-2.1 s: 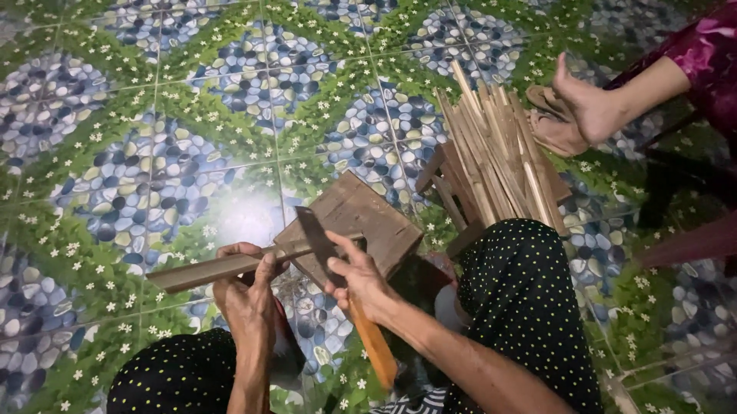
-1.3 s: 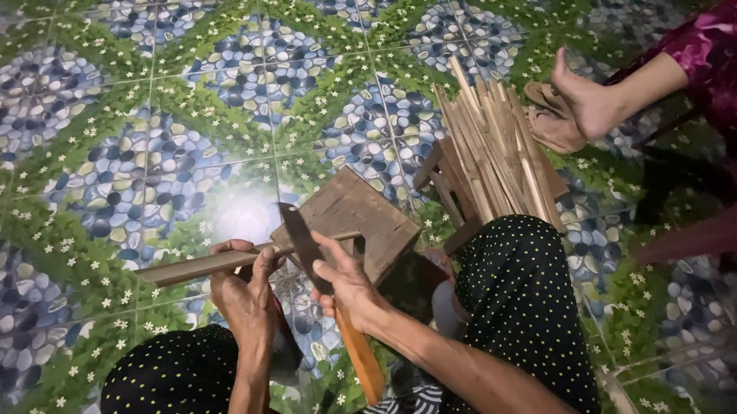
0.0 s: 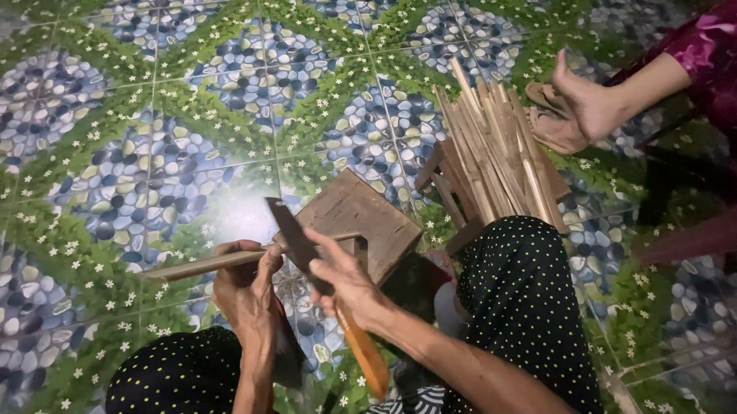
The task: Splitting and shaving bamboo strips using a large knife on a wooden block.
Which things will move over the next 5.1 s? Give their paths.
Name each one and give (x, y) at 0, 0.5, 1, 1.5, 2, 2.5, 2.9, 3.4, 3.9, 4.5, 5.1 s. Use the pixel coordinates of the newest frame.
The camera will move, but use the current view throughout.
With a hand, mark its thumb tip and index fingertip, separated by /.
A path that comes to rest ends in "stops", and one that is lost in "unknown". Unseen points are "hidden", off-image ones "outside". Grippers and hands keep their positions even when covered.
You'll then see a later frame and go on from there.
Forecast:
large knife with orange wooden handle: (328, 297) (344, 289) (338, 287) (343, 285) (365, 280) (353, 283) (356, 278) (336, 292) (348, 287) (330, 294) (369, 275)
bamboo strip: (250, 255) (252, 259) (253, 257) (249, 249) (245, 252) (246, 254) (253, 251) (259, 252) (258, 256) (258, 253) (265, 246)
left hand: (272, 245)/(261, 252) (272, 249)/(263, 253) (271, 248)/(271, 255) (232, 247)/(229, 252) (237, 247)/(237, 251) (249, 258)/(243, 243) (257, 251)/(250, 247) (256, 248)/(247, 250) (253, 249)/(251, 253) (257, 242)/(256, 251) (258, 238)/(261, 249)
right hand: (311, 266)/(310, 230) (324, 259)/(327, 226) (322, 255)/(322, 225) (325, 254)/(324, 223) (351, 248)/(352, 226) (335, 254)/(334, 226) (340, 248)/(338, 222) (319, 262)/(320, 227) (332, 255)/(333, 226) (310, 263)/(309, 230) (350, 247)/(354, 214)

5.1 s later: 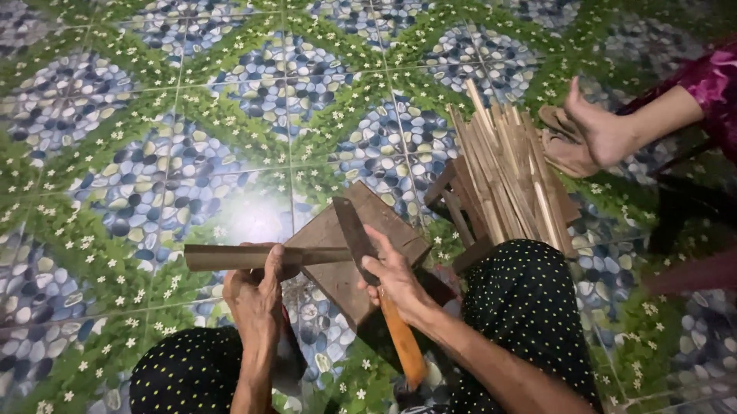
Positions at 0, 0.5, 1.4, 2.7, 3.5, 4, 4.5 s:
large knife with orange wooden handle: (379, 290) (371, 296) (358, 301) (387, 295) (375, 297) (354, 307) (369, 298)
bamboo strip: (281, 256) (276, 248) (276, 251) (267, 259) (263, 261) (267, 260) (271, 258)
left hand: (275, 248)/(277, 258) (275, 237)/(260, 281) (275, 243)/(267, 280) (238, 255)/(235, 254) (255, 262)/(246, 253) (274, 250)/(273, 253) (276, 250)/(276, 254)
right hand: (362, 261)/(367, 229) (354, 268)/(357, 234) (339, 269)/(338, 238) (378, 262)/(380, 270) (364, 264)/(368, 271) (342, 271)/(335, 271) (356, 265)/(351, 270)

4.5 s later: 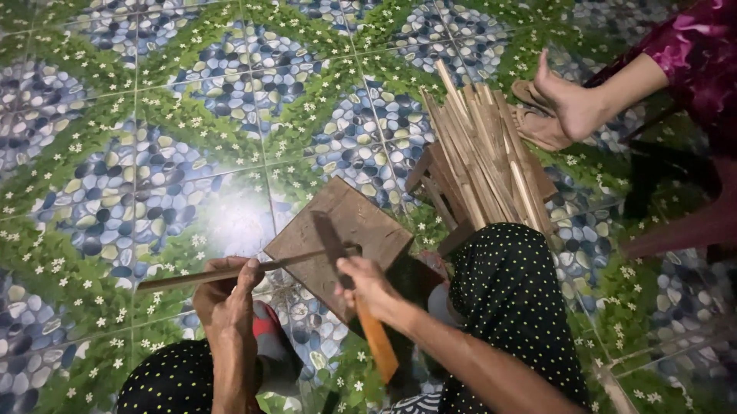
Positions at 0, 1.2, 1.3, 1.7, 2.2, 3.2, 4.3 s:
large knife with orange wooden handle: (355, 294) (367, 294) (365, 297) (342, 305) (366, 294) (352, 302) (341, 309)
bamboo strip: (246, 269) (234, 274) (235, 274) (239, 273) (242, 273) (234, 279) (242, 274)
right hand: (338, 262)/(334, 268) (353, 262)/(359, 268) (349, 263)/(355, 269) (320, 274)/(319, 278) (349, 262)/(355, 270) (335, 266)/(341, 275) (325, 273)/(326, 282)

